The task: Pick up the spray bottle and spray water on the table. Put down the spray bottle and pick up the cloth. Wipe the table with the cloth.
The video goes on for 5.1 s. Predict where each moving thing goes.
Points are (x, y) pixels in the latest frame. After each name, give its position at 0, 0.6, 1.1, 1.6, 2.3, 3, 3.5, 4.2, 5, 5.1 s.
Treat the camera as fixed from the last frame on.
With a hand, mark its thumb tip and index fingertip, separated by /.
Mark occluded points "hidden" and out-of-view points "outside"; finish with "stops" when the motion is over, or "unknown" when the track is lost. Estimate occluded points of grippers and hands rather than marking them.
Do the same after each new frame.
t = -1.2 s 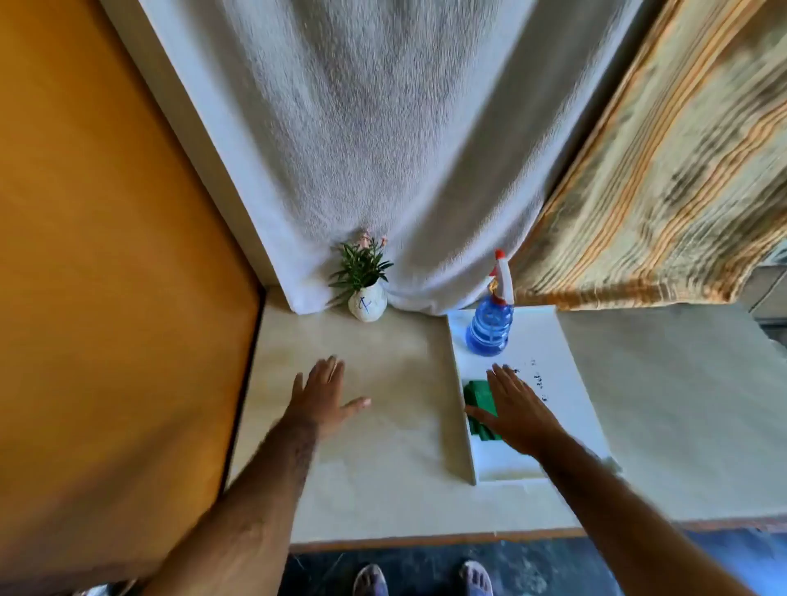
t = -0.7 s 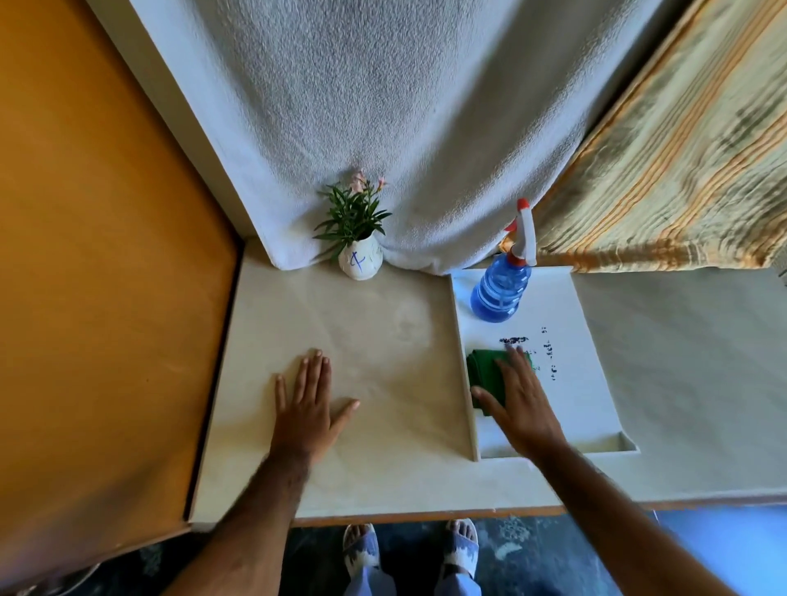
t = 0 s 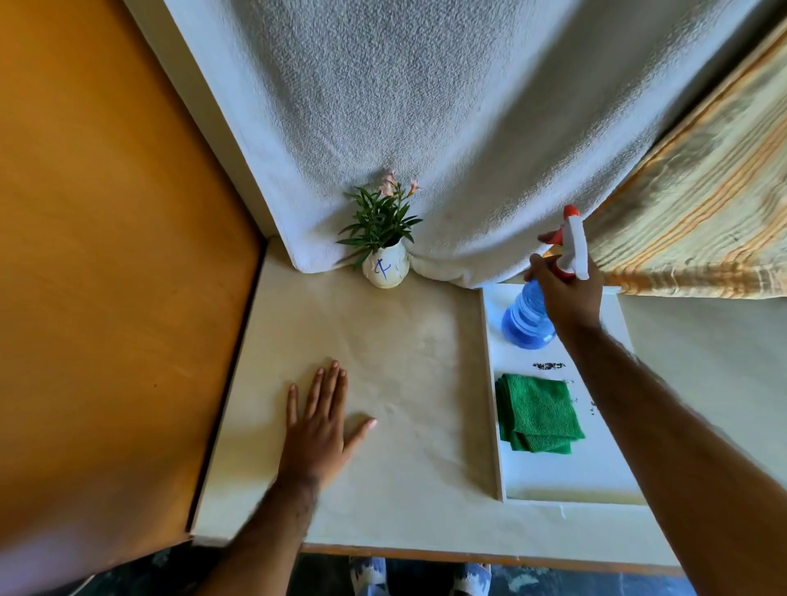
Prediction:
blue spray bottle: (541, 295) (421, 369) (421, 368) (466, 305) (547, 292) (557, 294) stops
green folded cloth: (539, 413) (539, 413) (539, 413) (539, 413) (539, 413) (530, 407) (418, 341) (370, 283) stops
right hand: (535, 260)/(541, 244) (378, 307)/(391, 315) (381, 307)/(395, 317) (458, 261)/(452, 244) (550, 268)/(555, 261) (529, 444)/(519, 387) (435, 350)/(413, 332) (379, 288)/(362, 284) (376, 287)/(360, 286) (383, 293)/(360, 289)

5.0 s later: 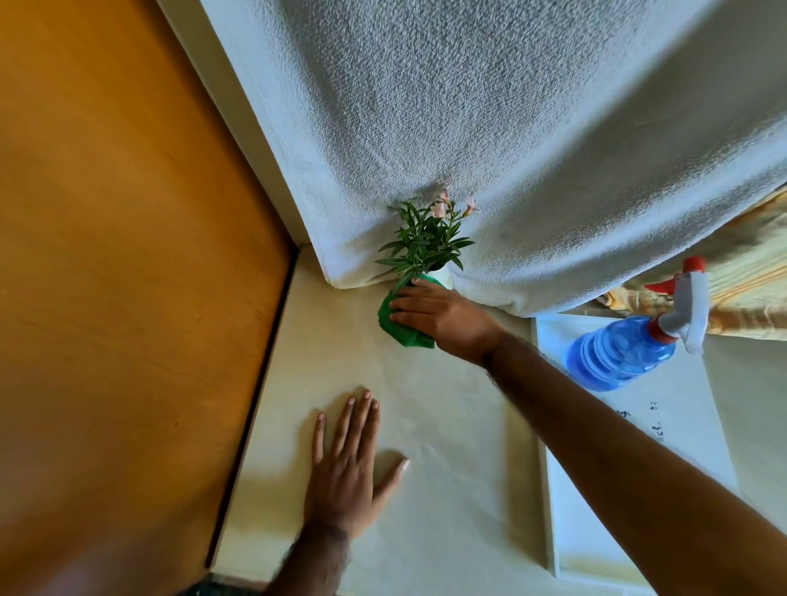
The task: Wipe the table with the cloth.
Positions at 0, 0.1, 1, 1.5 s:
green folded cloth: (411, 312) (410, 316) (430, 338) (456, 367)
right hand: (419, 315)/(400, 313) (425, 320)/(399, 315) (445, 346)/(423, 332) (485, 368)/(443, 341)

